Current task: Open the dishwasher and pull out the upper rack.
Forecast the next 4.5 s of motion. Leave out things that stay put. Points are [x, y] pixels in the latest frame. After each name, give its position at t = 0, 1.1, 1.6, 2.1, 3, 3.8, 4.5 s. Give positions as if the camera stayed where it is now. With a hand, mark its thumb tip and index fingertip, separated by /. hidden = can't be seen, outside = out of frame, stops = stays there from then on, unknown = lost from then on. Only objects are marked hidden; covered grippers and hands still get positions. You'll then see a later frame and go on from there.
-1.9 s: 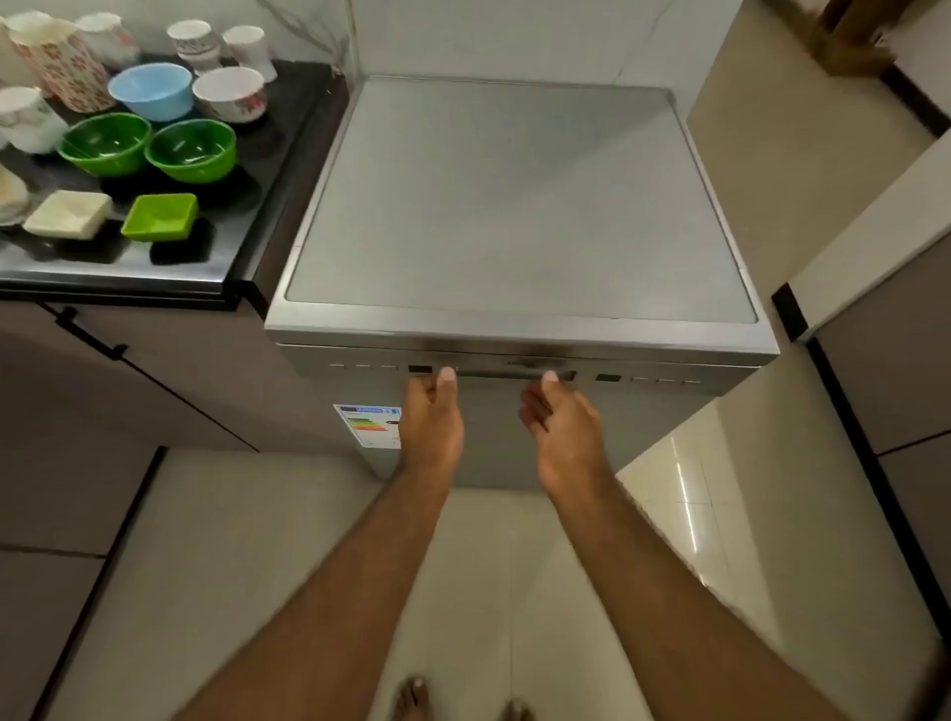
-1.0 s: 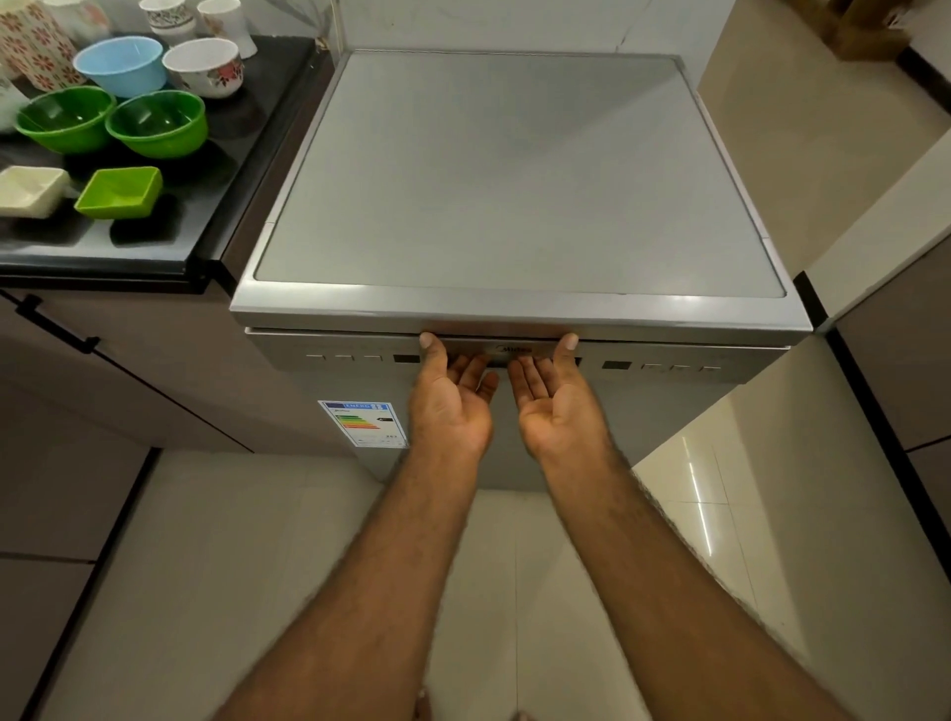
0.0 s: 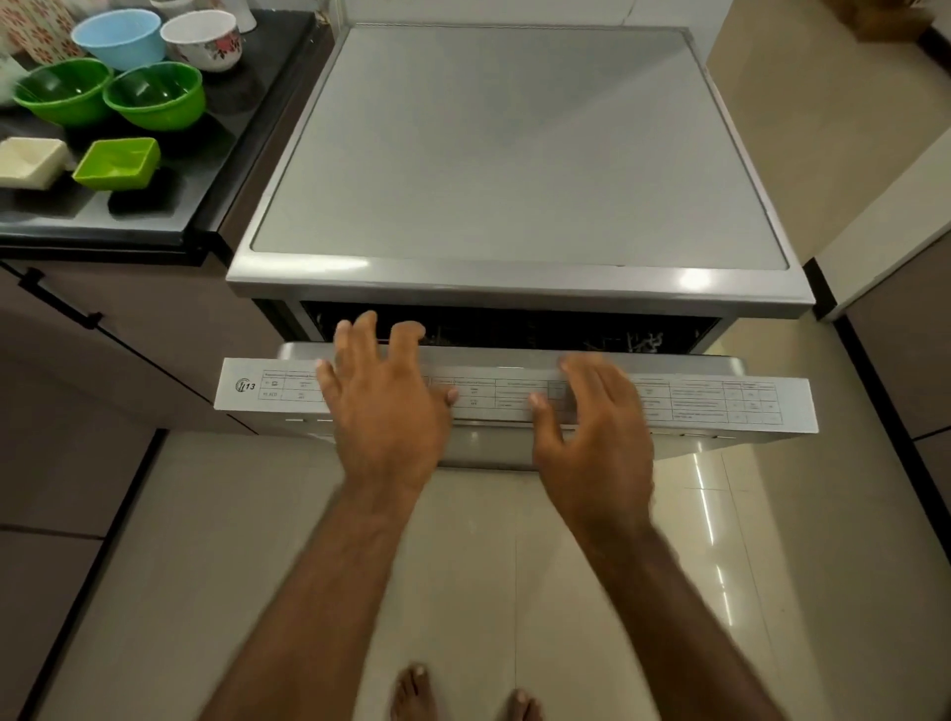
silver dishwasher door: [508, 409] [491, 623] [490, 600] [493, 594] [479, 601] stops
grey wire upper rack: hidden [493, 353] [493, 353] [493, 353] [493, 353] [491, 310] [499, 364]
left hand: [457, 392]/[418, 342] outside outside outside [444, 616]/[414, 540] [446, 393]/[430, 335] [408, 488]/[423, 465]
right hand: [535, 397]/[558, 367] outside outside outside [477, 613]/[498, 545] [545, 402]/[562, 344] [585, 497]/[573, 470]

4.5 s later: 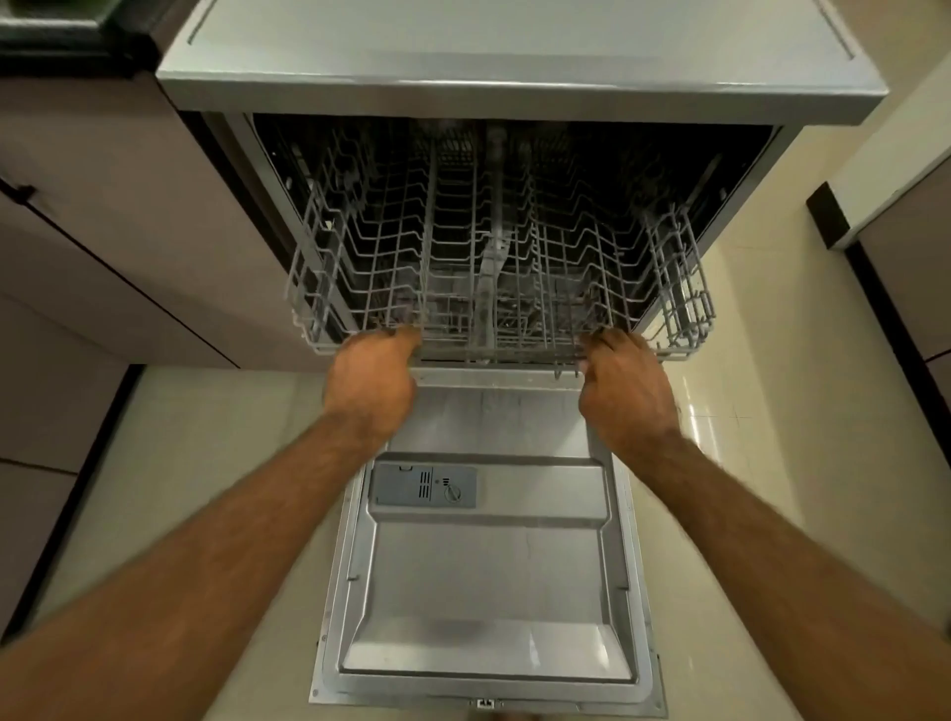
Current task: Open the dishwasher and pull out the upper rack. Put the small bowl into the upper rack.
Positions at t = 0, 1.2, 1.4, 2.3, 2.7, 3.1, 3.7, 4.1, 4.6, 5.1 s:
grey wire upper rack: [498, 245] [495, 380] [502, 357] stops
left hand: [397, 365]/[414, 341] [371, 585]/[390, 544] [393, 534]/[393, 487] unknown
right hand: [598, 372]/[584, 344] [591, 583]/[599, 550] [574, 551]/[594, 509] unknown

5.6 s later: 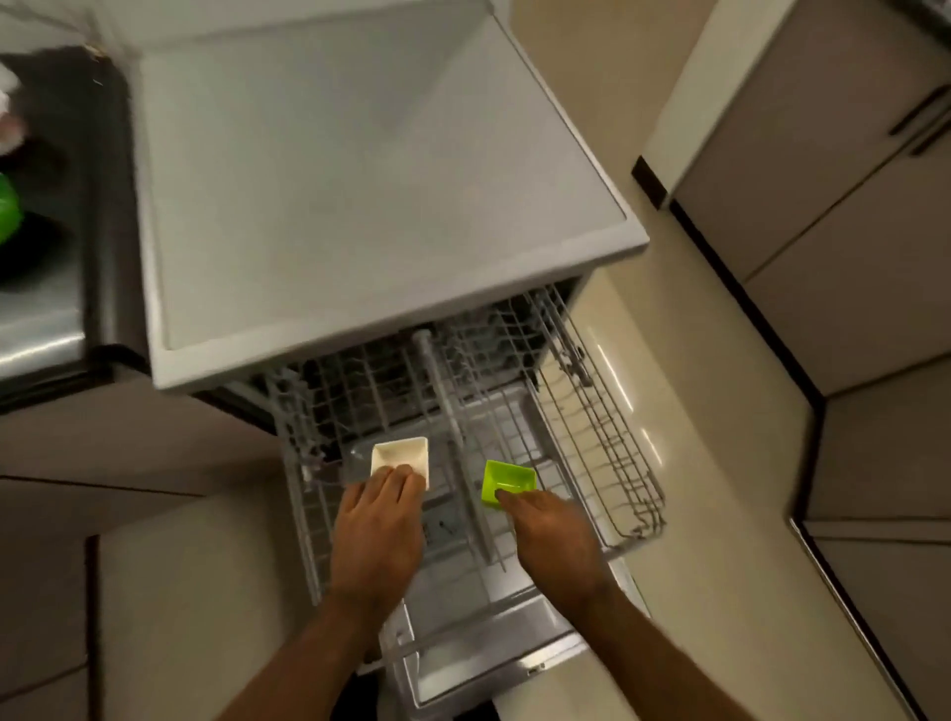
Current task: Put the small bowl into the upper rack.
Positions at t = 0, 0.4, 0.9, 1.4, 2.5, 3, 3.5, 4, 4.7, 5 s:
cream square bowl: [400, 461] [444, 447] [470, 452] [498, 461] [536, 433] stops
lime green square bowl: [508, 483] [552, 489] [556, 484] [556, 479] stops
left hand: [410, 515]/[416, 494] [448, 481]/[452, 466] [473, 480]/[476, 469] [484, 486]/[493, 473] [495, 477]/[477, 432] [498, 474]/[478, 429] [472, 460]/[444, 408] [295, 398]/[235, 334] outside outside
right hand: [522, 516]/[496, 495] [573, 494]/[580, 461] [586, 480]/[596, 457] [553, 475]/[555, 446] [548, 432]/[557, 408] [551, 442]/[557, 406] [513, 439]/[531, 398] [363, 398]/[374, 325] outside outside

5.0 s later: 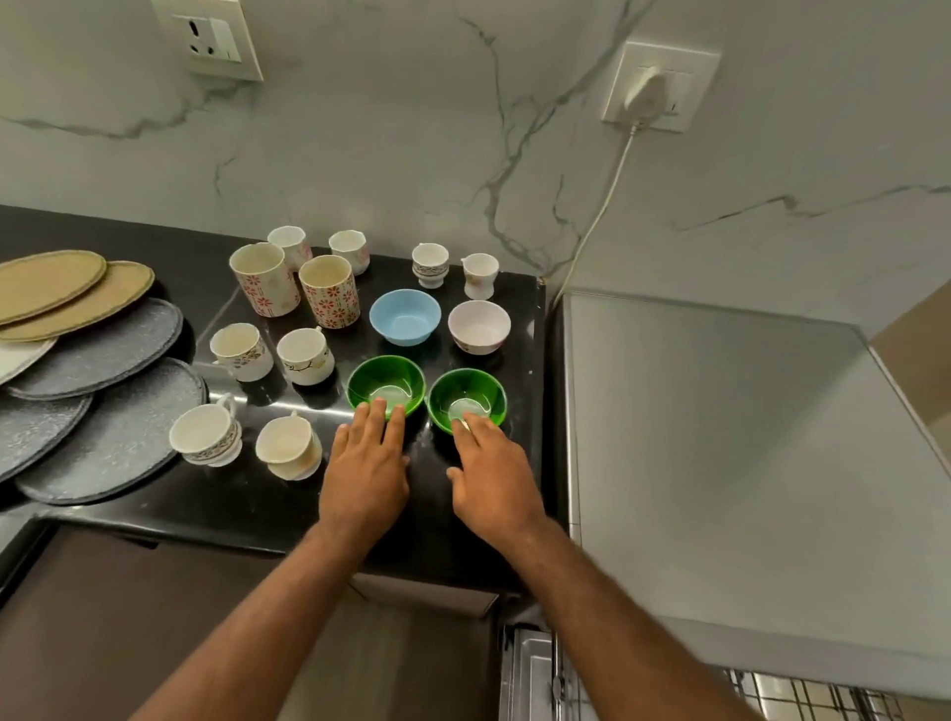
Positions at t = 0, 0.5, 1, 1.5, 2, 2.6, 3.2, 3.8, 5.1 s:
round green bowl: [386, 387] [387, 389] [455, 427] [676, 604] outside [736, 710] [738, 705] [750, 706] [774, 644]
round green bowl: [467, 401] [467, 405] [568, 463] [785, 655] outside outside outside outside outside
left hand: [406, 452]/[396, 397] [384, 434]/[390, 425] [438, 496]/[454, 485] [661, 713]/[683, 687] outside outside outside outside/[720, 707] outside/[712, 678]
right hand: [448, 471]/[458, 416] [486, 453]/[458, 419] [590, 564]/[560, 507] outside outside outside outside/[839, 712] outside/[772, 714] [820, 675]/[827, 643]

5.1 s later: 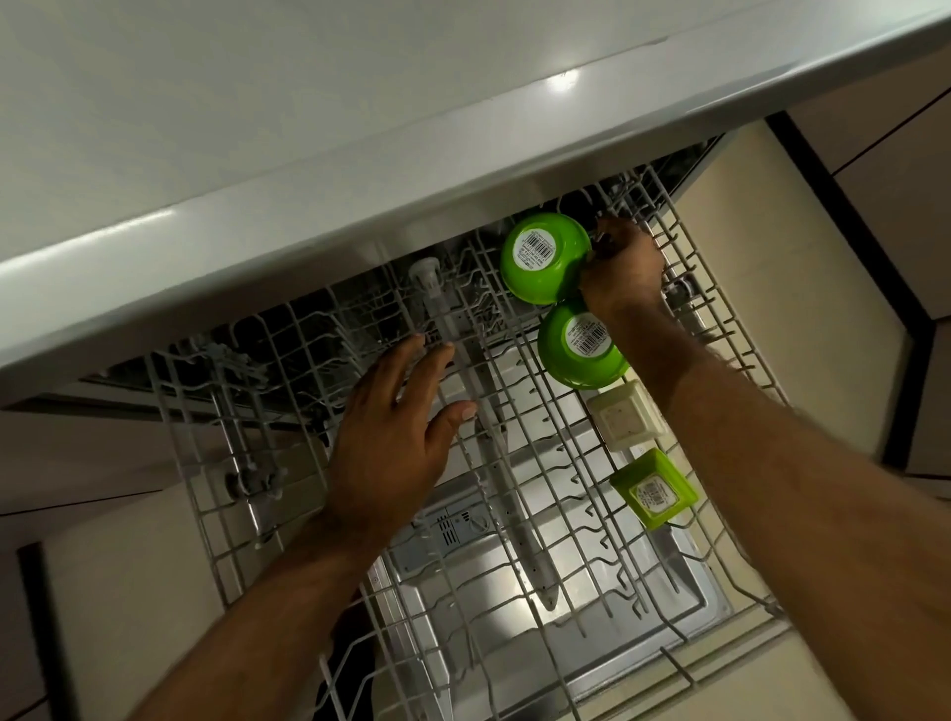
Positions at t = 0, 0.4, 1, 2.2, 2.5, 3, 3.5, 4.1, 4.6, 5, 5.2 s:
light blue bowl: outside outside outside outside outside outside outside outside [268, 543] [428, 484] [437, 466]
white floral bowl: outside outside outside outside outside outside outside outside [523, 586] [593, 591] [597, 615]
left hand: [466, 400]/[439, 346] [453, 410]/[413, 323] [397, 462]/[289, 284] unknown
right hand: [603, 262]/[607, 218] [552, 331]/[558, 250] [474, 382]/[475, 238] unknown

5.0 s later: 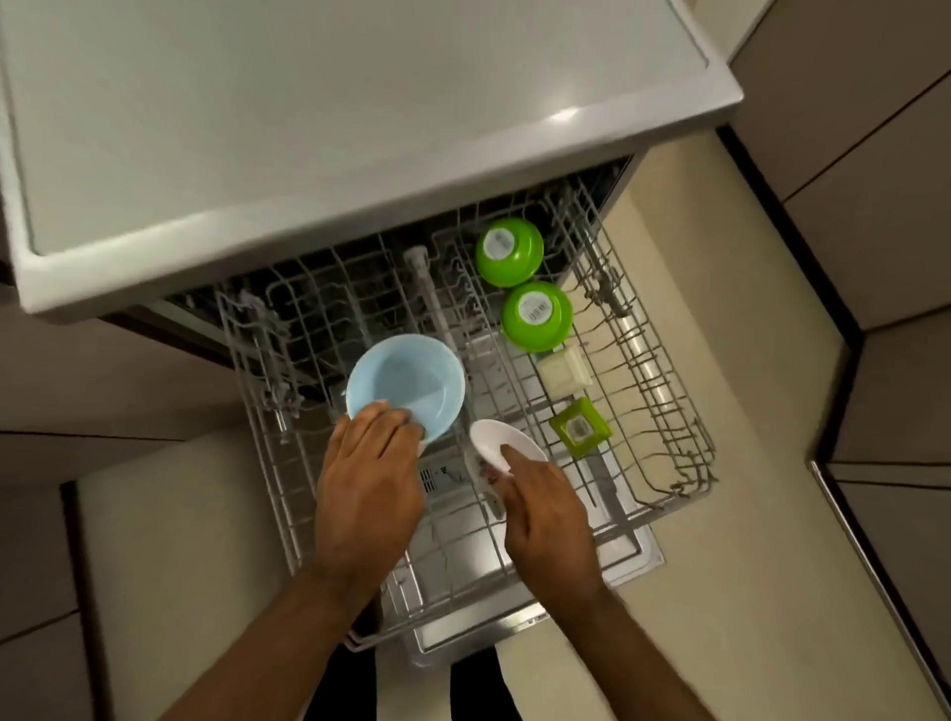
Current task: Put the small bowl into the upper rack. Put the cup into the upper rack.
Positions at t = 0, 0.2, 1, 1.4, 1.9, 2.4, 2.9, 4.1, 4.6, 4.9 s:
light blue bowl: [406, 388] [413, 381] [432, 404] [443, 421] [475, 415] [494, 400] [478, 399] hidden hidden hidden
white floral bowl: [505, 449] [515, 481] [518, 475] [518, 475] [503, 479] [503, 479] [503, 479] hidden hidden hidden
left hand: [396, 457]/[410, 431] [403, 447]/[414, 426] [424, 461]/[434, 442] [427, 480]/[442, 462] [454, 463]/[436, 403] [446, 476]/[419, 415] [417, 435]/[374, 362] outside outside outside
right hand: [508, 479]/[505, 448] [536, 472]/[553, 437] [553, 447]/[563, 430] [540, 452]/[557, 427] [510, 424]/[500, 400] [532, 395]/[545, 370] [493, 371]/[501, 338] outside outside outside

